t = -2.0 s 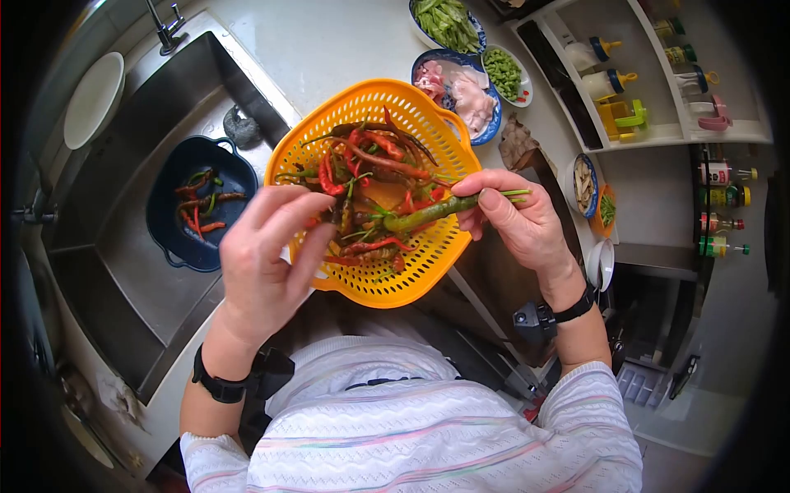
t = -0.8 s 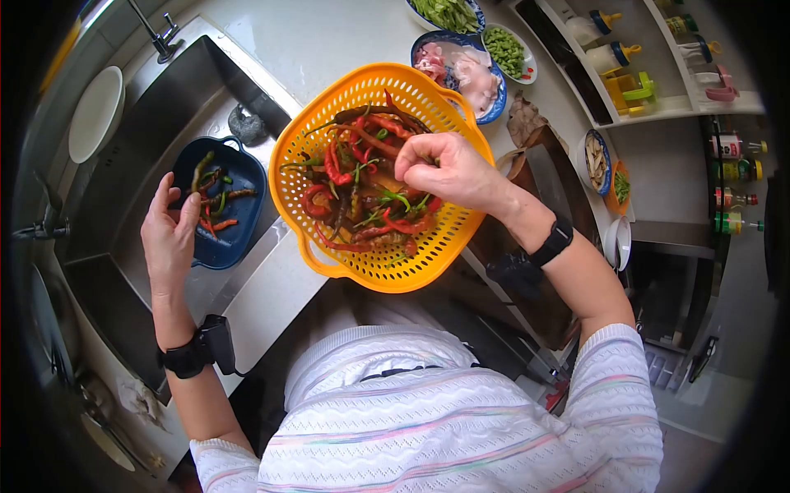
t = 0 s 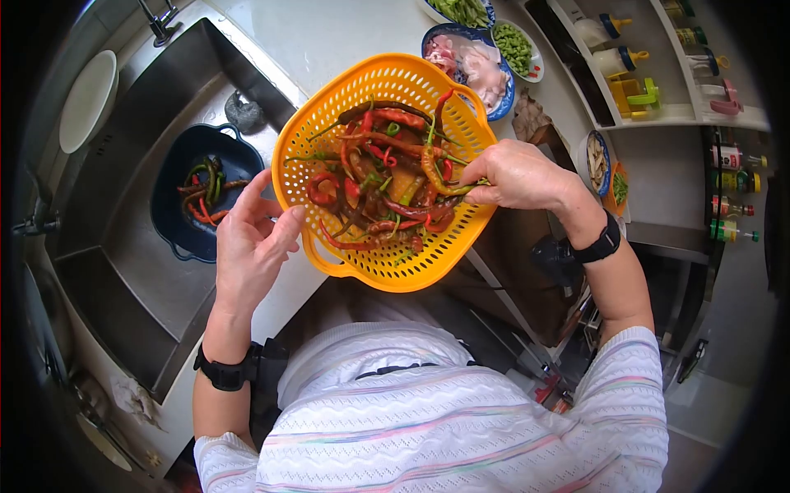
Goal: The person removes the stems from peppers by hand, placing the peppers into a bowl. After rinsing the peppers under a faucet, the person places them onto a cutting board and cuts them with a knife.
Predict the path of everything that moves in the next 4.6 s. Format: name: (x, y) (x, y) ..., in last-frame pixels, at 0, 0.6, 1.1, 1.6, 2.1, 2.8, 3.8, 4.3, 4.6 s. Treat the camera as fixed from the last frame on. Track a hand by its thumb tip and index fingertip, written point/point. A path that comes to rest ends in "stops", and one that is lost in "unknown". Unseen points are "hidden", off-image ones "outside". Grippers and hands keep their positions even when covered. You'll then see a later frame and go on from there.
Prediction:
curled green-orange chili pepper: (432, 173) (429, 159) (426, 145) (395, 168) (406, 276) (356, 321) hidden hidden (232, 159)
orange-red chili pepper: hidden hidden hidden hidden hidden hidden (379, 164) (408, 214) (372, 161)
bunch of green pepper stems: hidden hidden (478, 150) (468, 200) (439, 231) (450, 287) hidden hidden (466, 165)
left hand: (301, 209)/(278, 173) (300, 204)/(289, 171) (298, 204)/(283, 171) (383, 210)/(399, 195) (372, 261)/(380, 235) (399, 299)/(423, 262) (248, 194)/(253, 164) (396, 231)/(394, 209) (365, 188)/(361, 171)
right hand: (472, 198)/(469, 185) (374, 199)/(381, 180) (438, 163)/(422, 179) (425, 189)/(381, 194) (400, 256)/(404, 264) (418, 300)/(420, 319) (427, 157)/(428, 156) (443, 228)/(456, 226) (445, 160)/(455, 162)

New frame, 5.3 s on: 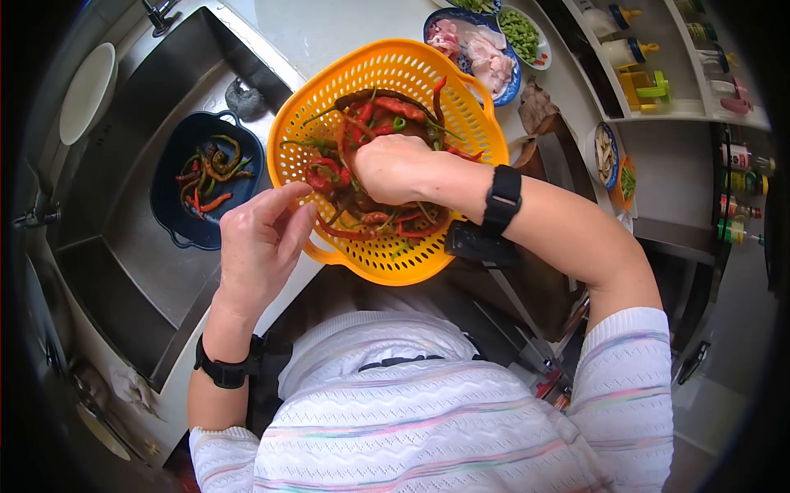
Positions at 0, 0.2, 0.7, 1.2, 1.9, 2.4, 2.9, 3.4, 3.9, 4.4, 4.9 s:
green-brown chili pepper with bright green tip: hidden hidden (377, 201) (367, 301) (302, 274) hidden hidden hidden hidden hidden hidden
very long olive chili pepper with red tip: hidden hidden hidden hidden hidden (313, 146) (413, 125) (445, 156) (391, 120) (309, 183) (303, 194)
bunch of green pepper stems: (478, 159) (482, 163) (492, 173) hidden hidden hidden (490, 128) (580, 195) (600, 110) hidden hidden
left hand: (309, 207)/(306, 191) (303, 203)/(301, 187) (312, 195)/(317, 183) (368, 256)/(377, 244) (278, 219)/(279, 194) (241, 192)/(239, 170) (257, 196)/(258, 177) (404, 198)/(408, 156) (387, 159)/(398, 126) (292, 162)/(316, 148) (291, 172)/(308, 159)
right hand: (386, 187)/(382, 180) (376, 186)/(383, 179) (444, 173)/(424, 183) (398, 252)/(377, 228) (372, 186)/(399, 191) (317, 145)/(321, 137) (451, 78)/(418, 84) (586, 96)/(526, 79) (554, 69)/(518, 63) (385, 144)/(389, 140) (443, 131)/(447, 136)

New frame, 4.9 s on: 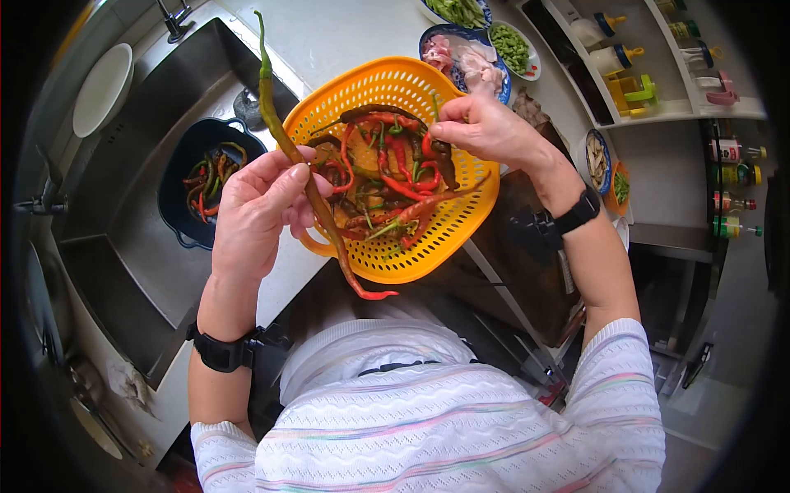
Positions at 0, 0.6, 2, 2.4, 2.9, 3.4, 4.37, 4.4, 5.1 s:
very long olive chili pepper with red tip: (309, 187) (347, 172) (328, 166) stops
long red chili pepper with dark tip: hidden hidden (370, 239) (380, 240) (367, 237) (316, 239) (221, 191) stops
bunch of green pepper stems: hidden hidden hidden (480, 183) (511, 233) (473, 301) hidden hidden hidden
left hand: (300, 162)/(315, 154) (340, 186)/(324, 148) (380, 212)/(397, 205) (386, 240)/(407, 220) (394, 259)/(398, 225) (318, 273)/(326, 235) (336, 249)/(315, 207) stops
right hand: (436, 134)/(440, 139) (382, 180)/(399, 174) (447, 181)/(458, 175) (461, 162)/(458, 188) (497, 204)/(491, 220) (466, 254)/(457, 287) (398, 136)/(403, 126) (402, 135)/(404, 127) (430, 130)/(432, 117)

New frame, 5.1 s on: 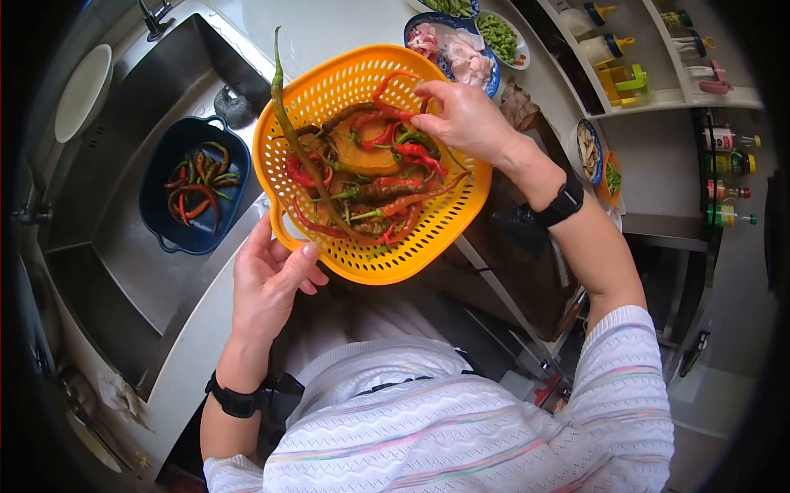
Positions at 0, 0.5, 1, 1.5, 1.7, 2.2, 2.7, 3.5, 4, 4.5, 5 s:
long green-to-red chili pepper: hidden hidden (398, 159) (370, 175) (319, 193) (307, 244) (294, 230) (220, 157) stops
dark green chili pepper: hidden hidden hidden hidden hidden hidden hidden (416, 163) (376, 188) (217, 159) hidden
bunch of green pepper stems: hidden hidden hidden hidden hidden hidden hidden (482, 112) (441, 146) (407, 141) (428, 136)
left hand: (316, 243)/(299, 204) (314, 243)/(296, 203) (296, 230)/(295, 213) (394, 217)/(380, 184) (318, 197)/(345, 192) (302, 250)/(329, 249) (293, 257)/(319, 246) (281, 181)/(292, 156) (375, 205)/(376, 179) (223, 175)/(222, 147) (295, 212)/(299, 191)
right hand: (416, 119)/(418, 105) (363, 173)/(357, 163) (396, 135)/(414, 150) (390, 111)/(405, 144) (412, 102)/(397, 118) (408, 204)/(406, 197) (401, 167)/(411, 176) (435, 106)/(414, 116) (406, 167)/(400, 175) (397, 130)/(399, 138) (426, 167)/(419, 167)

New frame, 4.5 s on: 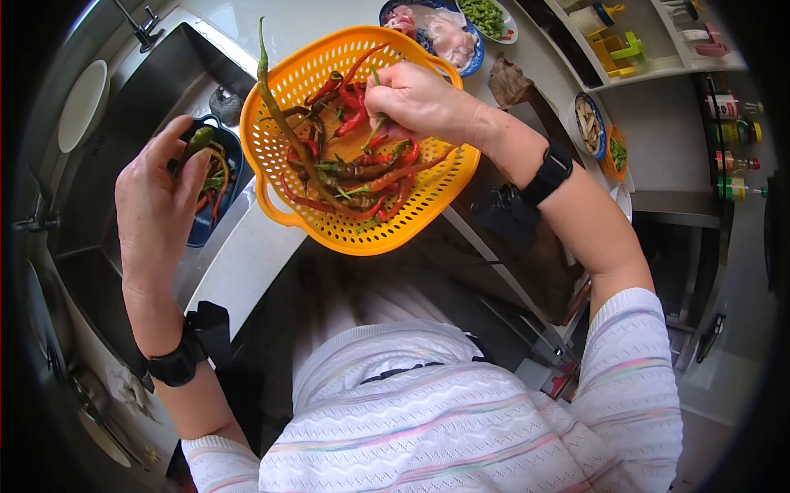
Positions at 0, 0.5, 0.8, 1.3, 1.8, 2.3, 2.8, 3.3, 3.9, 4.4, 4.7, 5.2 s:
curved bright red chili pepper: hidden hidden hidden (409, 137) (371, 155) stops
dark brown chili pepper: hidden hidden hidden hidden hidden hidden hidden (306, 104) (358, 174) (390, 196) (379, 187) (156, 151)
bunch of green pepper stems: (377, 113) (396, 106) (409, 102) (430, 95) (426, 97) (426, 100) (308, 92) (326, 77) (401, 171) (455, 176) (451, 175) (412, 118)
left hand: (201, 159)/(199, 135) (267, 188)/(269, 168) (261, 184)/(265, 167) (268, 190)/(273, 173) (271, 202)/(275, 186) (265, 209)/(268, 195) (270, 205)/(273, 192) (266, 200)/(271, 188) (342, 187)/(348, 162) (376, 212)/(379, 184) (360, 208)/(366, 175) (153, 170)/(138, 144)
right hand: (365, 104)/(369, 112) (410, 143)/(404, 144) (410, 149)/(409, 145) (416, 113)/(425, 106) (418, 107)/(413, 109) (399, 97)/(371, 103) (294, 102)/(313, 93) (313, 88)/(313, 75) (389, 175)/(390, 171) (418, 191)/(412, 200) (404, 186)/(405, 193) (385, 97)/(406, 124)

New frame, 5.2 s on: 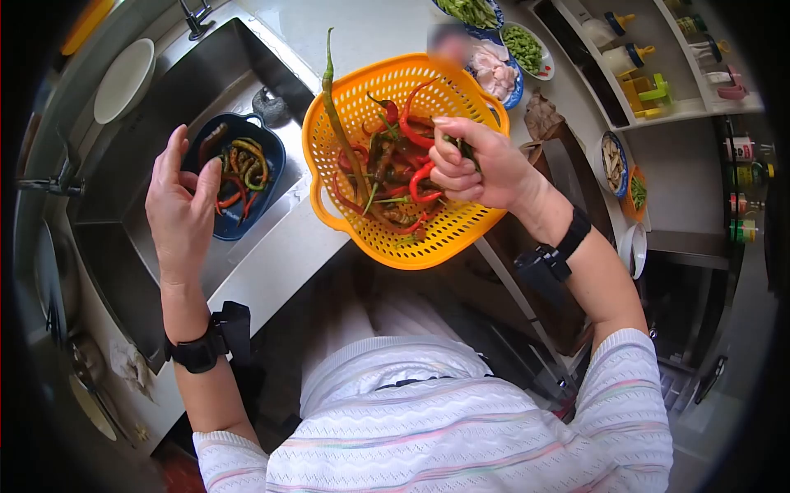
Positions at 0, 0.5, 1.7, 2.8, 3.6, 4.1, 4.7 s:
olive-brown chili pepper: (381, 166) (381, 169) (417, 234) hidden hidden hidden hidden
wrinkled dark green chili pepper: hidden hidden hidden (424, 145) (424, 148) (437, 158) (416, 88)
bunch of green pepper stems: (464, 149) (400, 131) (463, 217) (501, 136) (434, 168) (509, 183) (547, 159)
left hand: (205, 158)/(192, 130) (331, 200)/(335, 181) (396, 243)/(409, 217) (248, 188)/(243, 161) (300, 213)/(303, 195) (353, 185)/(373, 142) (406, 113)/(419, 78)
right hand: (442, 126)/(458, 154) (390, 153)/(379, 161) (432, 242)/(443, 249) (478, 139)/(467, 148) (432, 179)/(446, 173) (477, 204)/(485, 207) (518, 114)/(496, 153)

